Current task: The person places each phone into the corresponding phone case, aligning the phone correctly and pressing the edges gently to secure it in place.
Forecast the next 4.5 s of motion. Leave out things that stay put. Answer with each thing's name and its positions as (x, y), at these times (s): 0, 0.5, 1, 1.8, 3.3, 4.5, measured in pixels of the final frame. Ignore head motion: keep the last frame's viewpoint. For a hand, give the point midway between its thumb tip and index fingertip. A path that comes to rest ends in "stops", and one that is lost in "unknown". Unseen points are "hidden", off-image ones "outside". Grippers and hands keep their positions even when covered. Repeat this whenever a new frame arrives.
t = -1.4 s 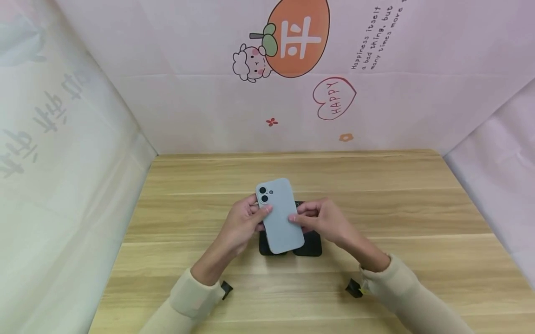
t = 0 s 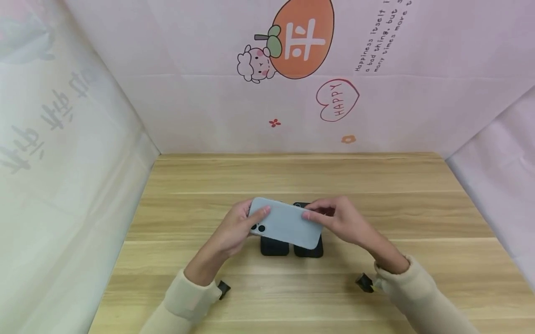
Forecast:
light blue cased phone: (286, 223) (283, 216) (284, 218) (285, 218) (277, 211) (276, 235)
left hand: (278, 208) (273, 202) (274, 203) (273, 203) (265, 198) (272, 218)
right hand: (309, 217) (316, 208) (316, 209) (314, 208) (303, 226) (285, 233)

